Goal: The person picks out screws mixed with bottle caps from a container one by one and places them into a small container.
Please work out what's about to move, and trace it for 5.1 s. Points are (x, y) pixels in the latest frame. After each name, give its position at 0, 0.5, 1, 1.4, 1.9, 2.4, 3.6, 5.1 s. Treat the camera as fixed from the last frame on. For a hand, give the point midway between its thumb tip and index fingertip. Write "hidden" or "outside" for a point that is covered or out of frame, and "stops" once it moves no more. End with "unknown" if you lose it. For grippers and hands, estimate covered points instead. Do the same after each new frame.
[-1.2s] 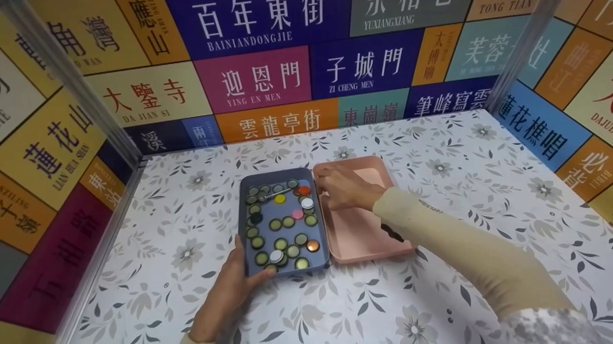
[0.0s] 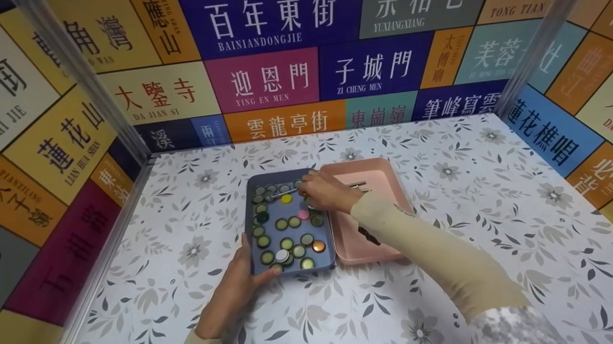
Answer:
long silver screw: (284, 193) (284, 193) (284, 193) (284, 193) (284, 193) (282, 194) (281, 195) (289, 208)
right hand: (310, 193) (309, 189) (304, 186) (301, 188) (302, 185) (299, 182) (297, 185) (306, 201)

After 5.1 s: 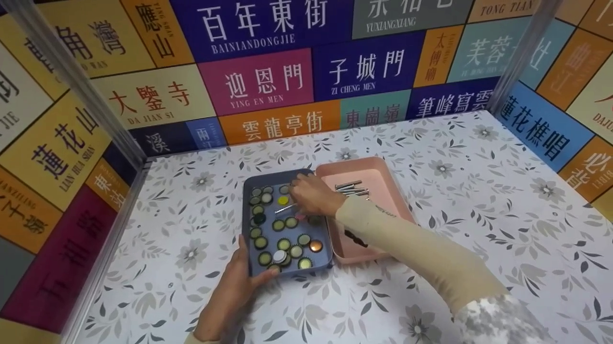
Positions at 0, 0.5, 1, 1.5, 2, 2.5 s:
long silver screw: (285, 208) (298, 202) (316, 201) (333, 199) (348, 203) (354, 205)
right hand: (302, 201) (318, 195) (335, 194) (354, 193) (368, 197) (373, 201)

